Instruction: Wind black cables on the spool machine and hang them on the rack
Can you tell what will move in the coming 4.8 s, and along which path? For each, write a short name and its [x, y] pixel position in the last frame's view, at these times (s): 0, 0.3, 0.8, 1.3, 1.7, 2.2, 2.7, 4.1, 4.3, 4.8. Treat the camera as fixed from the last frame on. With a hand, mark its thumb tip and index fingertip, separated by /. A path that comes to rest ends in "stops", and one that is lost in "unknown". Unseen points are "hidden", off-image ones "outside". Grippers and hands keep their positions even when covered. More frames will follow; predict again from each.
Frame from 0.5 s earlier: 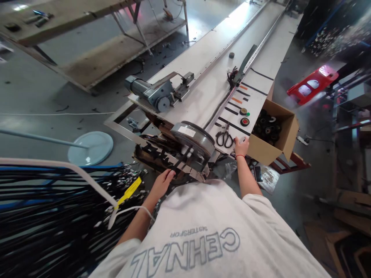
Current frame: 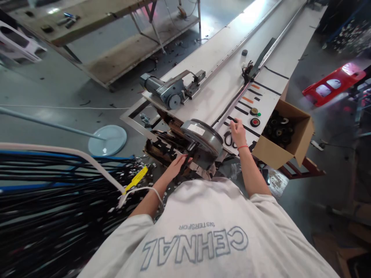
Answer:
black scissors: [230, 138] [230, 138] [232, 135] [196, 162] [233, 155] [231, 134] stops
black cable harness: [190, 151] [191, 154] [190, 145] [183, 139] [184, 149] [196, 147] [196, 149] [190, 149] stops
left hand: [186, 157]/[189, 156] [190, 149]/[193, 151] [192, 145]/[186, 145] [187, 140]/[182, 135] [189, 145]/[187, 158] [196, 145]/[197, 150] [199, 153]/[198, 153] [185, 150]/[184, 156] [186, 150]/[186, 156] [191, 154]/[191, 157]

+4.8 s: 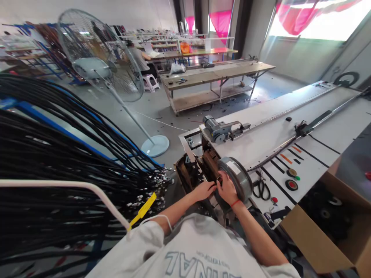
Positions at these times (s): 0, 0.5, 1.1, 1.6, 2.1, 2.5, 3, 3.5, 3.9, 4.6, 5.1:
black cable harness: [218, 181] [214, 190] [211, 194] [215, 191] [210, 190] [208, 196] [207, 195] [211, 191] [215, 191] [218, 191] [209, 197]
left hand: [216, 188]/[215, 191] [206, 201]/[202, 206] [205, 203]/[200, 207] [213, 195]/[211, 197] [202, 206]/[203, 205] [186, 213]/[180, 214] [181, 215]/[178, 220] [199, 203]/[193, 210] [210, 199]/[206, 205] [214, 195]/[212, 202] [194, 208]/[189, 214]
right hand: [219, 181]/[216, 173] [269, 195]/[278, 195] [276, 198]/[291, 208] [276, 198]/[290, 208] [277, 198]/[290, 208] [277, 198]/[290, 208] [278, 199]/[290, 208] [278, 199]/[291, 208] [278, 199]/[291, 208] [282, 200]/[292, 208] [277, 199]/[291, 208]

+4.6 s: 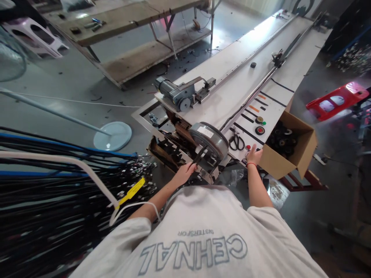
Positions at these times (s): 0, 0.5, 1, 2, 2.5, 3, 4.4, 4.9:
black cable harness: [198, 158] [191, 166] [192, 159] [191, 161] [193, 161] [193, 159] [196, 157] [196, 155]
left hand: [195, 163]/[195, 168] [179, 180]/[177, 186] [188, 167]/[186, 173] [178, 175]/[180, 182] [180, 175]/[181, 176] [188, 164]/[189, 170] [195, 159]/[196, 163] [194, 157]/[192, 167]

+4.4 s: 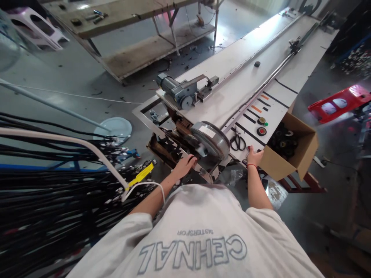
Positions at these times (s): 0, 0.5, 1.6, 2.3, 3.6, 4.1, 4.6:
black scissors: [238, 140] [238, 140] [238, 140] [238, 140] hidden [228, 176] [225, 171]
black cable harness: [196, 156] [197, 154] [195, 156] [197, 154] [202, 148] [225, 119] [226, 117]
left hand: [195, 158]/[196, 163] [194, 156]/[192, 166] [192, 160]/[190, 167] [198, 152]/[197, 160] [204, 150]/[198, 148] [193, 141]/[187, 145] [191, 142]/[187, 148]
right hand: [251, 146]/[262, 150] [251, 145]/[262, 150] [251, 146]/[262, 150] [251, 146]/[262, 150] [228, 131]/[229, 132] [221, 170]/[217, 169] [221, 162]/[219, 173]

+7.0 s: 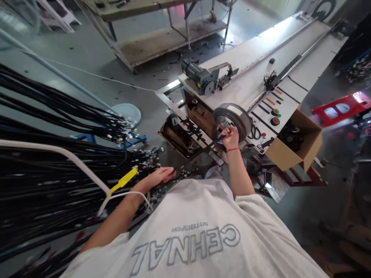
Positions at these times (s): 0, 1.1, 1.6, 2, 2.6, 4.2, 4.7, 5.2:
black cable harness: [203, 150] [205, 142] [195, 137] [188, 151] hidden [130, 254] [207, 156] [249, 106]
sliding clamp carriage with long handle: [279, 76] hidden hidden hidden hidden hidden [264, 91] [264, 91]
left hand: [174, 168]/[172, 177] [193, 161]/[188, 164] [175, 148]/[181, 165] [193, 153]/[194, 162] unknown

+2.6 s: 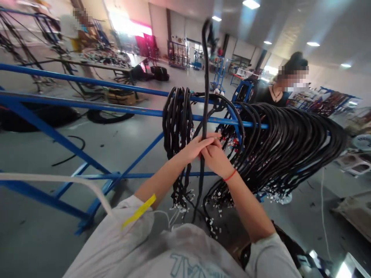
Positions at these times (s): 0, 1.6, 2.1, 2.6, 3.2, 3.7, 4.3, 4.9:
black cable harness: [204, 139] [235, 210] outside hidden outside outside [227, 133] [238, 126]
left hand: [212, 135]/[216, 131] [244, 191]/[246, 187] outside unknown
right hand: [201, 147]/[202, 156] [230, 232]/[223, 222] outside unknown

